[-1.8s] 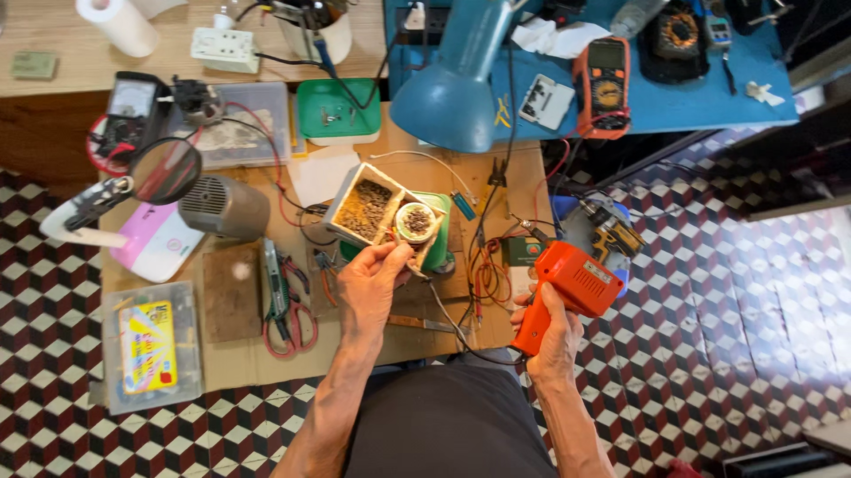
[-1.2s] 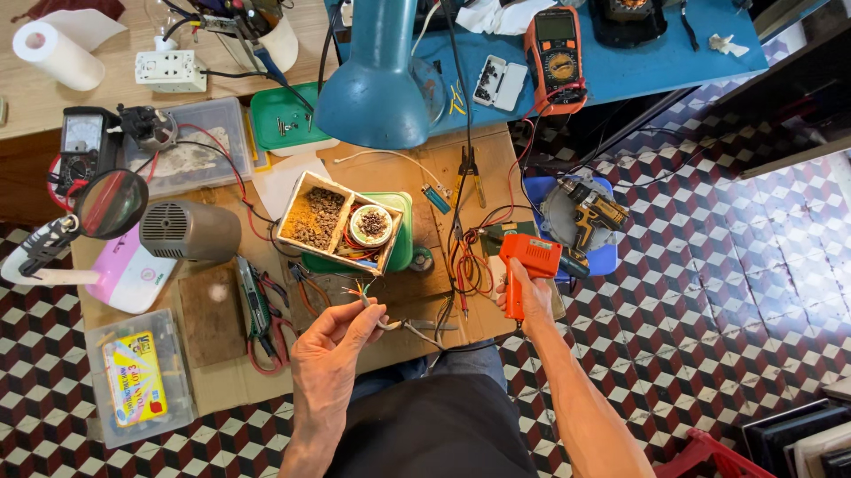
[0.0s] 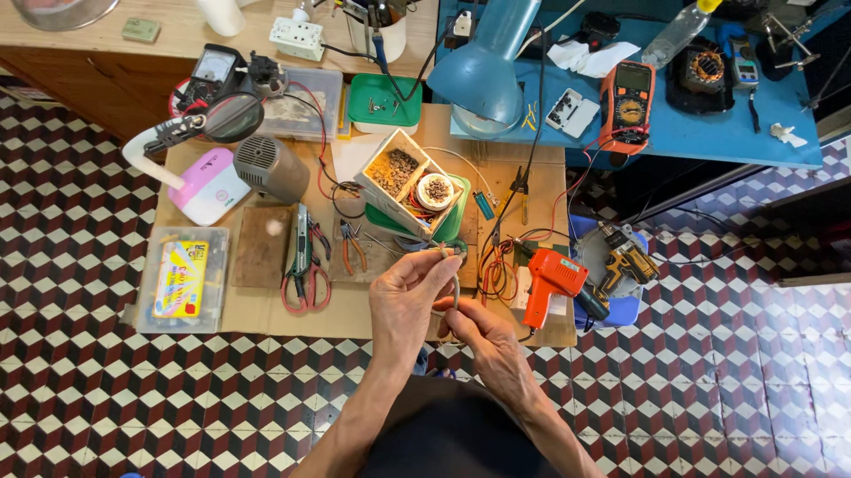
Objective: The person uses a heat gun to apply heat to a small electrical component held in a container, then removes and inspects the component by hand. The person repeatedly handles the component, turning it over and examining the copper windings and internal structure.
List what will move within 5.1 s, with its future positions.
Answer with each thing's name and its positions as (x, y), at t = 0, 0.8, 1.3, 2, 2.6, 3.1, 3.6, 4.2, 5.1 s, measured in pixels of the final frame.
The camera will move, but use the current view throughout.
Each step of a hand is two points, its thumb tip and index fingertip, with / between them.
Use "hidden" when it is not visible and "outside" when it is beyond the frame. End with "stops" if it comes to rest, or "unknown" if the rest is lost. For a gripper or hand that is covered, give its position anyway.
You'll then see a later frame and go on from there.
grey cable with stripped ends: (455, 292) (456, 287) (465, 280) (467, 269) (498, 264) (489, 200) hidden hidden hidden
left hand: (448, 263)/(449, 256) (437, 230)/(441, 235) (460, 212)/(469, 221) (458, 200)/(466, 215) (463, 212)/(477, 206) (353, 218)/(368, 240) (385, 159)/(370, 153) (381, 154)/(378, 153) (378, 160)/(376, 160)
right hand: (453, 316)/(437, 311) (453, 325)/(448, 299) (449, 298)/(445, 290) (446, 278)/(441, 264) (465, 269)/(453, 268) (479, 201)/(497, 199) (468, 211)/(477, 209) (425, 206)/(458, 189) (404, 229)/(444, 161)

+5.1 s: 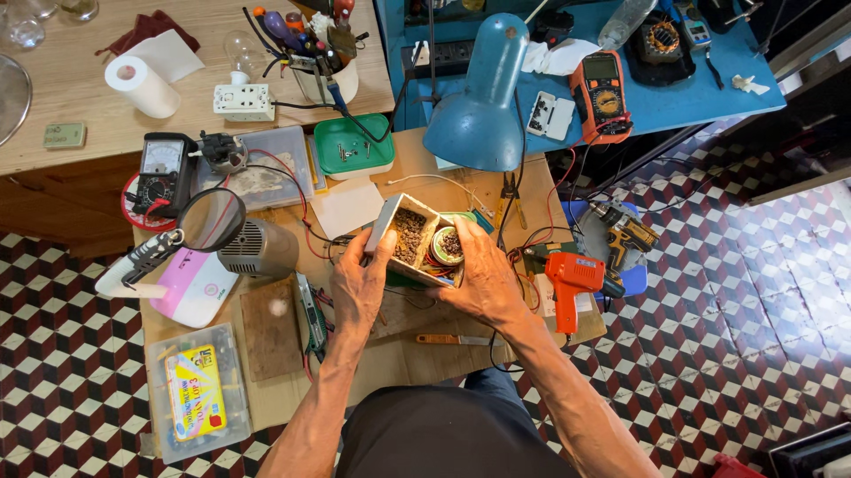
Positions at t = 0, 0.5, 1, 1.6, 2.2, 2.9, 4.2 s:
wooden flux and solder box: (422, 242) (531, 281) (543, 225) (463, 211) (429, 187) hidden (466, 183)
motor stator with copper windings: (661, 40) (661, 40) (661, 40) (661, 40) (661, 40) (661, 40) (757, 70)
left hand: (390, 237)/(378, 229) (494, 297)/(454, 252) (475, 310)/(437, 281) (429, 292)/(373, 284) (421, 297)/(380, 292) (494, 251)/(460, 231) (501, 279)/(488, 271)
right hand: (433, 295)/(457, 215) (512, 337)/(577, 284) (533, 265)/(582, 224) (483, 233)/(494, 232) (432, 216)/(458, 199) (700, 166)/(716, 155) (743, 79)/(811, 48)

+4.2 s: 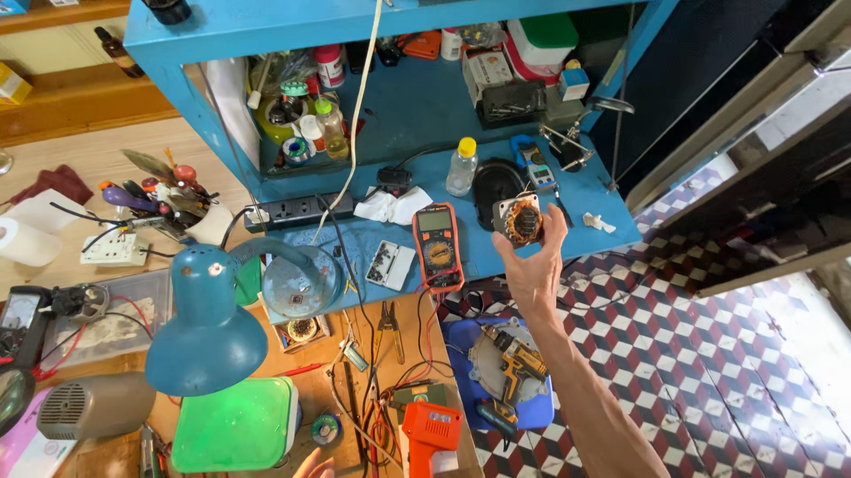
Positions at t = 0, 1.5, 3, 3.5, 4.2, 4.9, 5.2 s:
motor stator with copper windings: (520, 220) (257, 439) (265, 472) outside outside (232, 470) (235, 461)
plastic container with green lid: (233, 425) (266, 431) outside stops
left hand: (336, 426)/(331, 414) (225, 459)/(240, 434) (191, 476)/(233, 441) outside/(221, 459) outside/(226, 470) outside/(226, 453) outside/(233, 448)
right hand: (495, 238)/(553, 204) outside/(267, 416) outside/(283, 440) outside/(274, 449) outside/(243, 451) outside/(238, 450) outside/(254, 439)

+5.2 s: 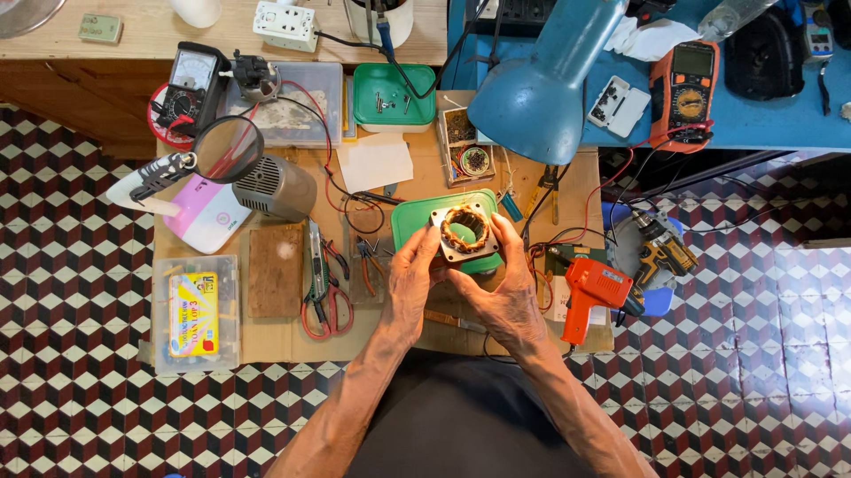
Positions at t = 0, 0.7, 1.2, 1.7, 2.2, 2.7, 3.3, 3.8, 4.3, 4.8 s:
motor stator with copper windings: (464, 231) (458, 223) (453, 220) (451, 230) (452, 228) (447, 232) (459, 232) (469, 234) stops
left hand: (430, 232)/(450, 223) (430, 213)/(434, 200) (429, 202)/(434, 194) (440, 202)/(448, 201) (418, 220)/(419, 216) (415, 212)/(421, 210) (425, 226)/(434, 224) (447, 239)/(461, 231) (449, 244)/(461, 237) (445, 240)/(458, 230)
right hand: (451, 278)/(495, 214) (461, 271)/(491, 223) (461, 270)/(482, 226) (452, 287)/(463, 251) (469, 272)/(481, 247) (466, 261)/(480, 244) (474, 254)/(481, 214) (495, 252)/(491, 207) (524, 245)/(515, 228) (484, 243)/(475, 237)

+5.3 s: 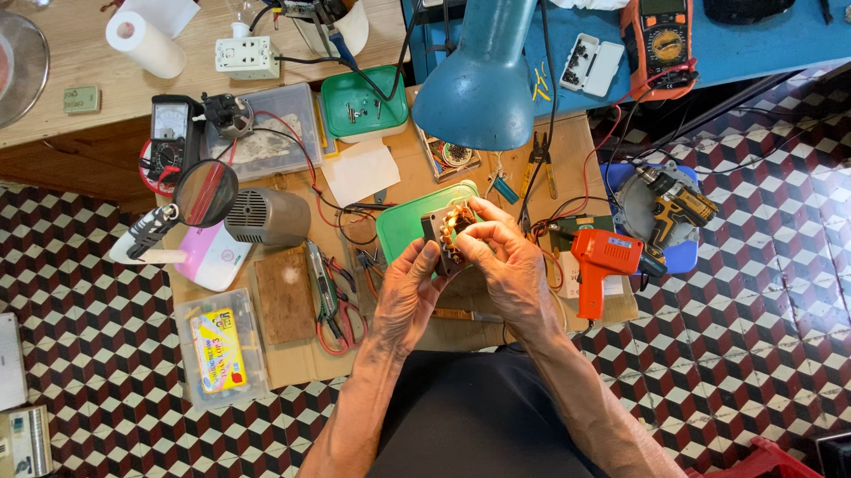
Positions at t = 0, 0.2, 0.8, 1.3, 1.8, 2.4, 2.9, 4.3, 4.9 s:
motor stator with copper windings: (452, 234) (448, 234) (446, 237) (442, 241) (454, 223) (464, 207) (476, 205) (482, 210) (485, 212)
left hand: (427, 249)/(437, 239) (421, 248)/(435, 240) (421, 251)/(432, 245) (408, 246)/(431, 233) (420, 224)/(444, 217) (430, 207)/(457, 195) (443, 199)/(471, 194) (454, 196)/(452, 203) (455, 196)/(454, 206)
right hand: (464, 241)/(459, 241) (466, 237)/(455, 233) (462, 241)/(455, 241) (452, 241)/(453, 243) (460, 216)/(460, 221) (495, 234)/(521, 169) (476, 224)/(502, 168) (468, 235)/(512, 177) (477, 236)/(511, 187)

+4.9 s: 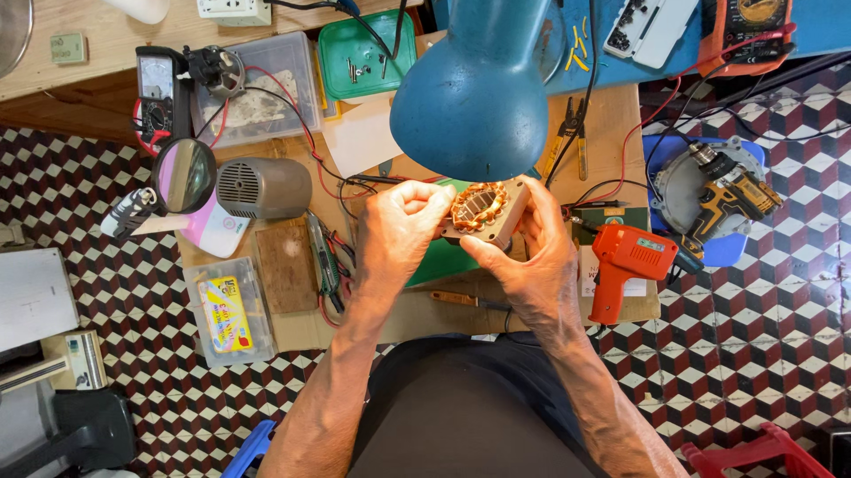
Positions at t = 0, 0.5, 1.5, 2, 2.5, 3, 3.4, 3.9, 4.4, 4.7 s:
right hand: (470, 245)/(521, 178) (471, 250)/(523, 178) (480, 254)/(525, 189) (465, 256)/(513, 192) (472, 249)/(527, 172) (481, 239)/(536, 157) (482, 240)/(529, 157) (482, 257)/(533, 167) (488, 260)/(537, 174) (484, 251)/(537, 168)

